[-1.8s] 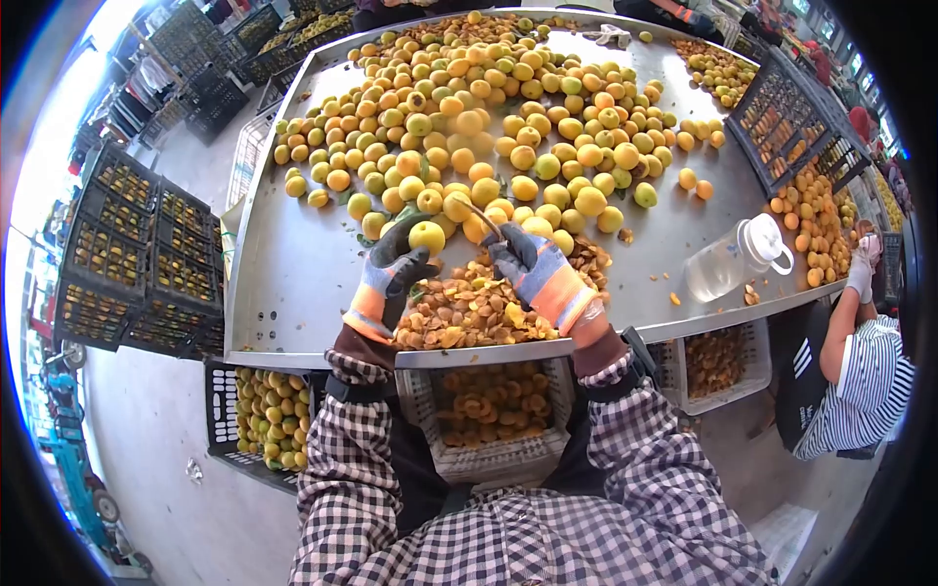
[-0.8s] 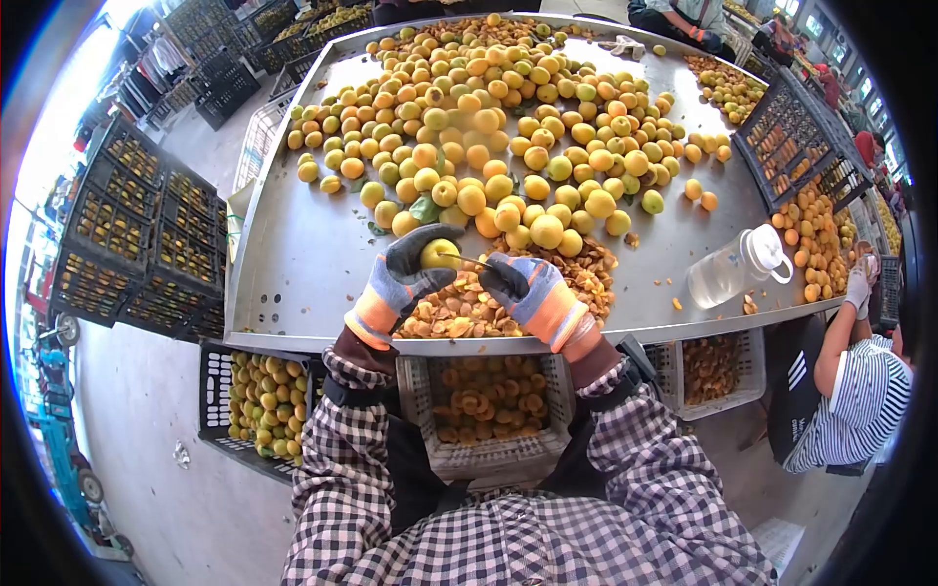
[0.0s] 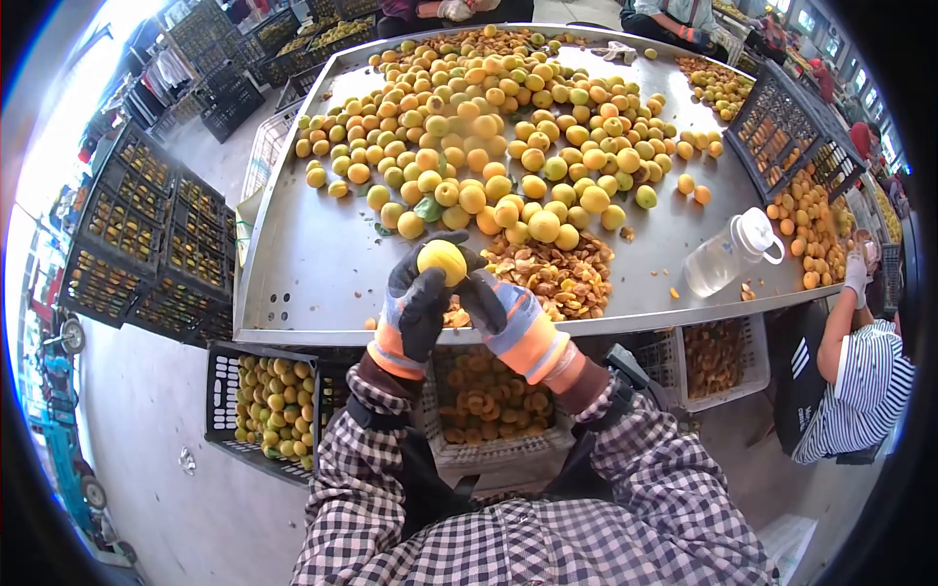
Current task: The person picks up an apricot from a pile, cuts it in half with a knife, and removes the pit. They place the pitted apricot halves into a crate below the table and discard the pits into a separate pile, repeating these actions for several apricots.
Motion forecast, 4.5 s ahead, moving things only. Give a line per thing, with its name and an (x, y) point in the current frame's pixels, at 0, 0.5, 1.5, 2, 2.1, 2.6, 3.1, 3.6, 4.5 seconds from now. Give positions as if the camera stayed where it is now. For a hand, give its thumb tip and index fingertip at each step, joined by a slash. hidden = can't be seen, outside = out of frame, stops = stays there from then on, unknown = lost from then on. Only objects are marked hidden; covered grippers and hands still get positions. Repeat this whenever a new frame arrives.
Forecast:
curved knife with red handle: (472, 278) (474, 287) (478, 274) (478, 275) (480, 274) (500, 267) (522, 260) (579, 231) (596, 233)
yellow-green apricot: (441, 262) (446, 275) (462, 266) (466, 261) (467, 259) (482, 261) (478, 277) (481, 278) (519, 302)
left hand: (435, 276)/(456, 238) (452, 292)/(464, 252) (456, 264)/(477, 257) (444, 253)/(487, 261) (446, 251)/(488, 260) (501, 273)/(496, 235) (476, 272)/(484, 234) (489, 290)/(499, 253) (538, 315)/(541, 275)
right hand: (474, 308)/(466, 287) (469, 316)/(467, 299) (475, 309)/(475, 293) (475, 304)/(478, 285) (477, 302)/(482, 284) (500, 295)/(507, 244) (502, 272)/(508, 233) (550, 248)/(540, 239) (581, 222)/(563, 209)

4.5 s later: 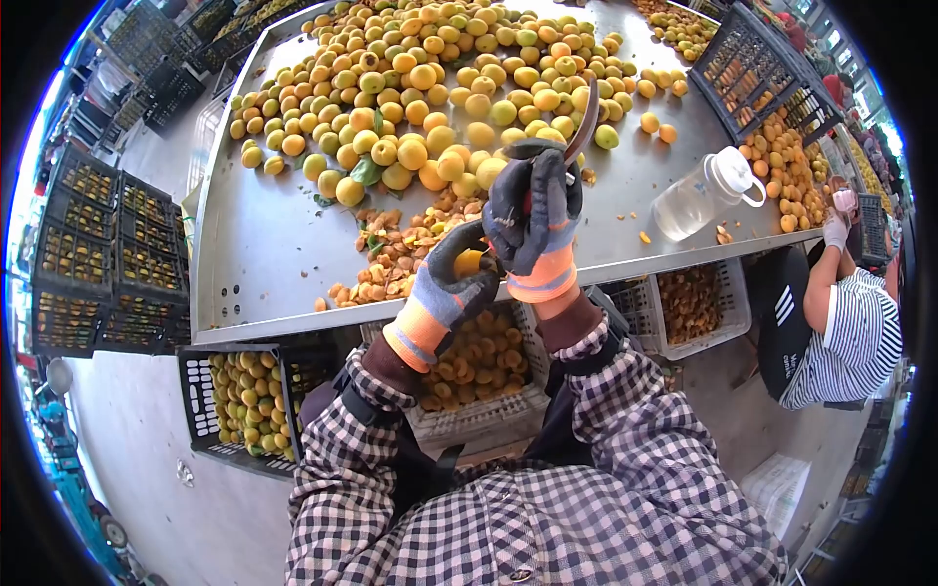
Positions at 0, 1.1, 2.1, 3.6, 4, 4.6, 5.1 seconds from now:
curved knife with red handle: (548, 179) (535, 168) (535, 167) (503, 173) (486, 186) (511, 176) (518, 169)
yellow-green apricot: (469, 264) (462, 254) (460, 248) (472, 266) (481, 280) (495, 284) (451, 231)
left hand: (492, 277)/(492, 230) (490, 264)/(489, 240) (490, 266)/(485, 237) (498, 277)/(484, 241) (501, 305)/(505, 260) (500, 275)/(504, 261) (473, 247)/(473, 227)
right hand: (528, 166)/(506, 154) (552, 141)/(516, 141) (534, 144)/(512, 147) (501, 143)/(486, 164) (482, 164)/(450, 182) (516, 153)/(481, 168) (519, 150)/(486, 162)

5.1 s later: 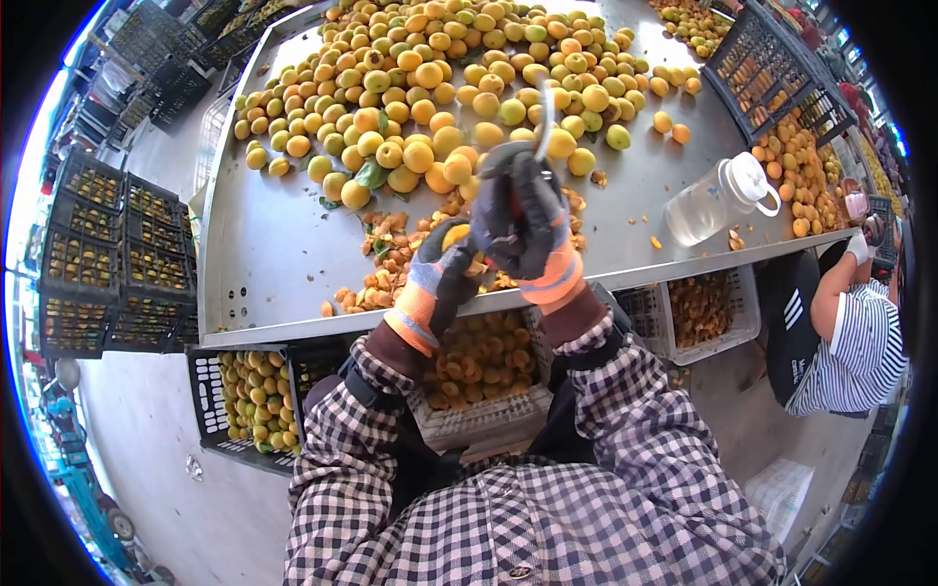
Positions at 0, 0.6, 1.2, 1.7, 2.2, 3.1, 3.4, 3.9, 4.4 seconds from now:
curved knife with red handle: (525, 183) (463, 201) (430, 237) (470, 194) (499, 178) (476, 180) (460, 190) (437, 229) (435, 238)
yellow-green apricot: (457, 239) (403, 219) (413, 223) (442, 247) hidden hidden hidden hidden hidden
yellow apricot: (355, 195) (355, 195) (355, 195) (355, 195) (355, 195) (350, 189) (359, 198) (386, 226) (381, 240)
left hand: (480, 256)/(479, 235) (400, 206)/(411, 184) (391, 215)/(419, 206) (436, 243)/(446, 235) (422, 249)/(427, 236) (330, 200)/(348, 180) (353, 206)/(368, 181) (404, 250)/(394, 197) (392, 263)/(394, 217)
right hand: (525, 162)/(491, 175) (446, 224)/(454, 199) (428, 250)/(414, 217) (452, 213)/(458, 201) (484, 202)/(480, 187) (465, 205)/(461, 188) (454, 217)/(452, 200) (449, 250)/(440, 232) (453, 263)/(439, 240)

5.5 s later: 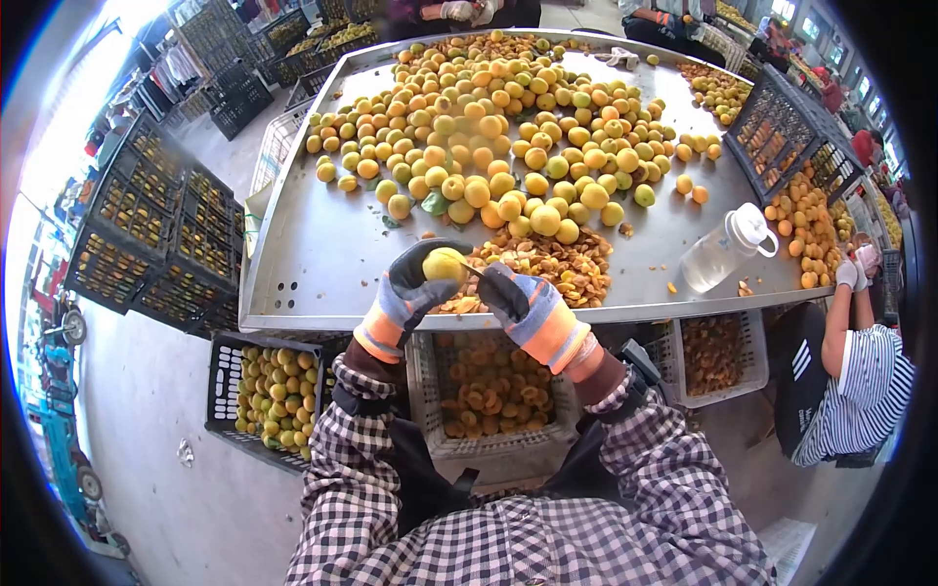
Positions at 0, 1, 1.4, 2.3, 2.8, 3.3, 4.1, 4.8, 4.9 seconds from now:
curved knife with red handle: (481, 275) (487, 269) hidden hidden (535, 258) (600, 230) (592, 217) (575, 233) (565, 238)
yellow apricot: (444, 268) (467, 255) (474, 247) (483, 259) (476, 263) (505, 285) (522, 275) stops
left hand: (454, 284)/(458, 246) (469, 259)/(477, 239) (452, 243)/(490, 242) (498, 271)/(492, 248) (473, 274)/(475, 229) (517, 296)/(521, 266) (534, 288)/(536, 263) (538, 284)/(536, 255) (539, 284)/(534, 255)
right hand: (486, 299)/(483, 277) (489, 295)/(491, 273) (485, 292)/(491, 273) (497, 290)/(495, 241) (514, 276)/(507, 234) (593, 206)/(580, 205) (578, 200)/(564, 195) (592, 187)/(583, 196) (584, 192)/(573, 201)

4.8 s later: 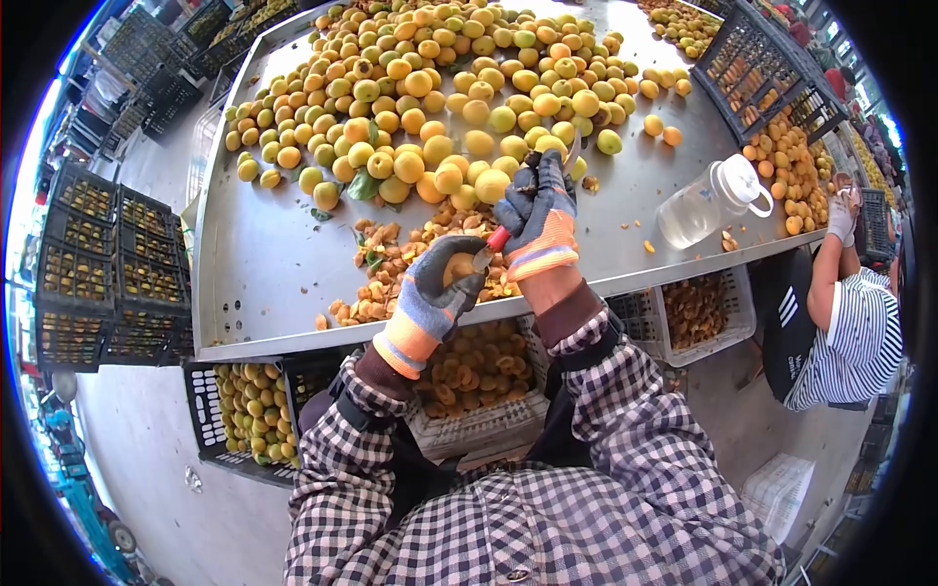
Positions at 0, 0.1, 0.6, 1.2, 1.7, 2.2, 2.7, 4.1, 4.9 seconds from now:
curved knife with red handle: (528, 208) (516, 217) (561, 192) (533, 195) (520, 213) (524, 211) (530, 208) (516, 197) (420, 239)
yellow-green apricot: (327, 195) (327, 195) (327, 195) (327, 195) (327, 195) (327, 195) (327, 195) (309, 179) (363, 230)
left hand: (487, 282)/(480, 245) (489, 279)/(479, 243) (489, 278)/(485, 242) (483, 275)/(478, 253) (484, 282)/(479, 253) (489, 278)/(480, 248) (475, 252)/(478, 237) (340, 198)/(312, 182) (395, 254)/(372, 199)
right hand: (544, 149)/(533, 162) (535, 157)/(522, 169) (571, 145)/(552, 156) (531, 152)/(526, 163) (533, 164)/(526, 177) (536, 159)/(528, 174) (554, 154)/(542, 169) (501, 151)/(498, 159) (435, 267)/(430, 244)

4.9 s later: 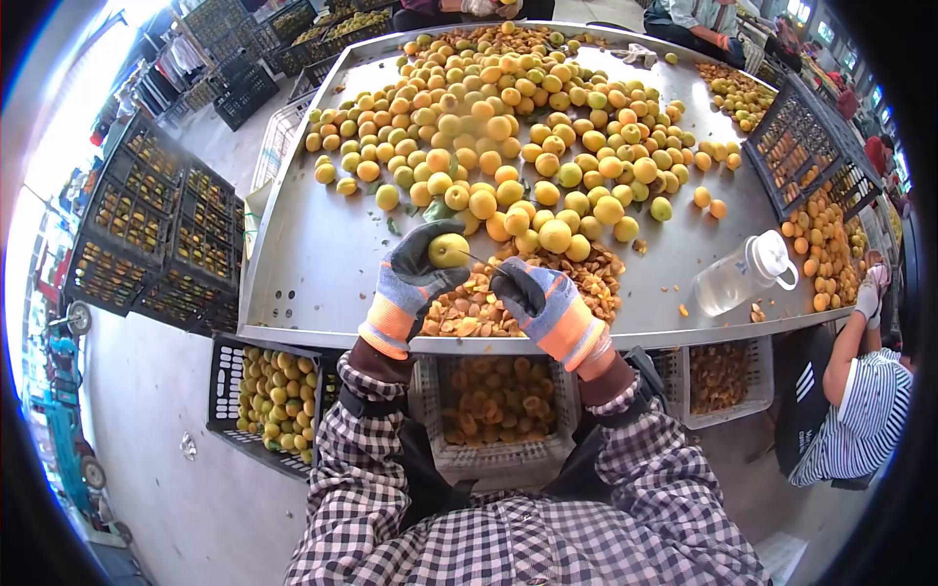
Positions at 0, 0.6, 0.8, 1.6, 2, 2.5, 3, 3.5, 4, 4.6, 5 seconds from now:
curved knife with red handle: (494, 268) (480, 302) (473, 312) (472, 308) (481, 301) (488, 296) (488, 296) (491, 294) (487, 297) (476, 304) (480, 305)
yellow-green apricot: (448, 251) (438, 298) (442, 314) (437, 316) (454, 306) (463, 299) (469, 291) (468, 292) (461, 290) (452, 296) (455, 296)
left hand: (470, 277)/(457, 225) (463, 320)/(454, 269) (459, 331)/(453, 279) (453, 322)/(460, 281) (446, 301)/(466, 272) (462, 300)/(474, 271) (439, 273)/(481, 270) (475, 297)/(477, 273) (471, 306)/(457, 268) (470, 308)/(458, 275) (477, 313)/(454, 272)
right hand: (502, 295)/(501, 274) (486, 330)/(476, 310) (473, 334)/(471, 320) (480, 341)/(479, 307) (477, 331)/(480, 305) (479, 328)/(486, 300) (484, 328)/(481, 309) (488, 325)/(489, 303) (485, 324)/(490, 306) (483, 327)/(483, 314) (487, 326)/(482, 315)

